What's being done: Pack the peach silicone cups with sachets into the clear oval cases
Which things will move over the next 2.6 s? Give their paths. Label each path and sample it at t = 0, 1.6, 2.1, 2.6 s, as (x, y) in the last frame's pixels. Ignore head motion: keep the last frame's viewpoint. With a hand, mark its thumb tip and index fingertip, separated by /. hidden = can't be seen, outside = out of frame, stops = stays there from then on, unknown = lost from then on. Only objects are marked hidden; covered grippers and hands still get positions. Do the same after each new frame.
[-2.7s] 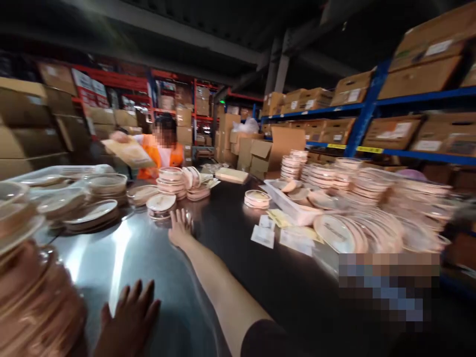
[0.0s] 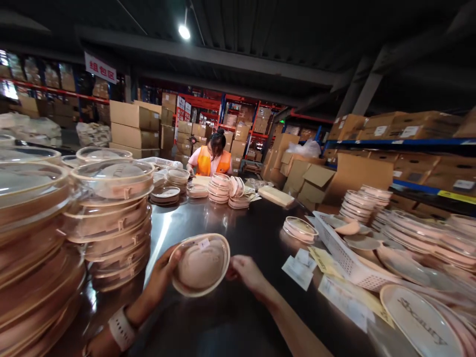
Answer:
clear oval case: (201, 265) (233, 287) hidden hidden
pair of peach silicone cups: (201, 268) (180, 332) (185, 302) (199, 308)
left hand: (184, 251)/(190, 246) (192, 267)/(203, 257) (184, 269)/(186, 270) (186, 288)/(191, 284)
right hand: (226, 258)/(227, 269) (254, 288)/(261, 249) unknown

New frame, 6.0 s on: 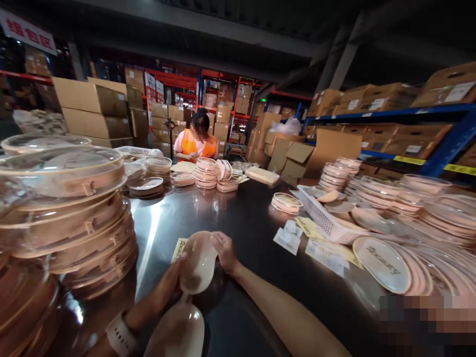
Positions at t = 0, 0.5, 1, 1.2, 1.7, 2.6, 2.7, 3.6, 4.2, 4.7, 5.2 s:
pair of peach silicone cups: (190, 290) (258, 204) hidden hidden hidden hidden hidden hidden hidden hidden hidden
short stack of oval cases with logo inserts: (146, 186) (146, 186) (146, 186) (146, 186) (146, 186) (146, 186) (146, 186) (148, 187) (159, 202) (172, 219) (177, 217)
right hand: (213, 235)/(209, 238) (301, 193)/(294, 199) unknown

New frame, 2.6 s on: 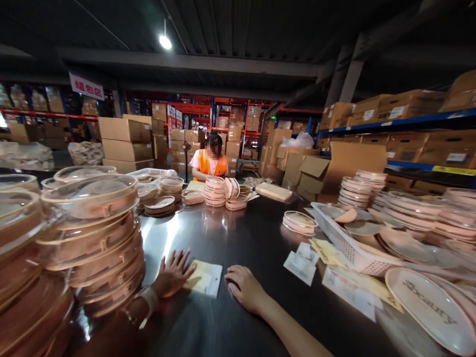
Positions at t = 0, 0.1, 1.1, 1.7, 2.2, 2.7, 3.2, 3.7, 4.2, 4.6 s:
short stack of oval cases with logo inserts: (160, 206) (160, 206) (160, 207) (168, 222) (177, 240) (183, 237) stops
left hand: (191, 270)/(193, 258) (188, 248)/(182, 240) (173, 213)/(169, 205) unknown
right hand: (231, 286)/(222, 280) (231, 286)/(222, 281) (236, 273)/(229, 273) (235, 270)/(228, 268) (242, 264)/(235, 259) (247, 237)/(247, 230) (229, 222)/(239, 234) (240, 213)/(242, 223) (244, 260)/(245, 270) (240, 263)/(242, 269)

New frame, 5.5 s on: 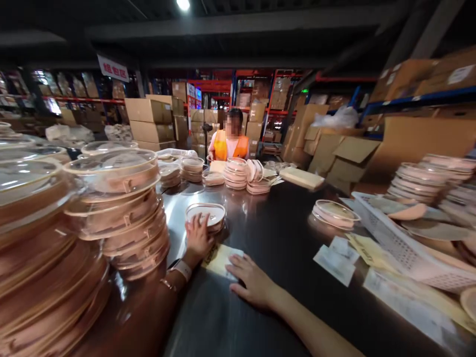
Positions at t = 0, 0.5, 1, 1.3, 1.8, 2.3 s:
yellow and white sachet: (223, 261) (313, 243) stops
short stack of oval cases with logo inserts: (206, 217) (215, 221) (237, 236) stops
left hand: (209, 232)/(205, 214) (204, 222)/(205, 220) (221, 231)/(219, 235) stops
right hand: (229, 289)/(222, 269) (256, 262)/(258, 238) (248, 265)/(247, 237) stops

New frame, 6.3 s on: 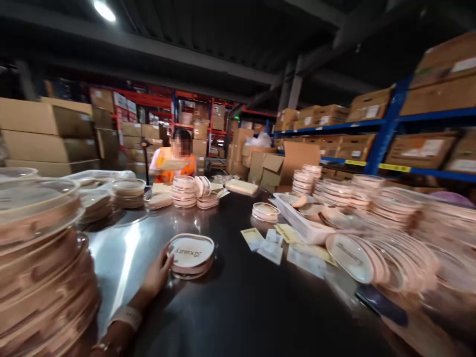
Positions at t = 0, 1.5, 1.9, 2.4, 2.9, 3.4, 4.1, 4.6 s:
smartphone with wrist strap: (382, 304) hidden (277, 344) (268, 315) (262, 311) (257, 307) (257, 297) (255, 303)
left hand: (175, 251)/(173, 243) outside outside/(265, 302) (257, 345)/(247, 273) (233, 282)/(260, 295) (245, 289)/(235, 270) (242, 321)/(239, 266) (243, 327)/(242, 274)

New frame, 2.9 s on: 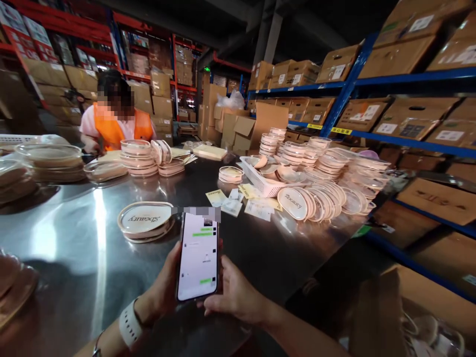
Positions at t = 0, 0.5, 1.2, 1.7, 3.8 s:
short stack of oval cases with logo inserts: (147, 221) (147, 221) (147, 221) (147, 221) (165, 222)
smartphone with wrist strap: (199, 254) (198, 252) (202, 244) (204, 248) (305, 228)
left hand: (183, 236)/(212, 241) (196, 240)/(191, 226) (192, 263)/(196, 222) (196, 266)/(201, 228) (140, 216)/(139, 210)
right hand: (201, 309)/(202, 259) (195, 298)/(199, 255) (211, 223)/(213, 214) (211, 225)/(218, 219) (178, 240)/(187, 209)

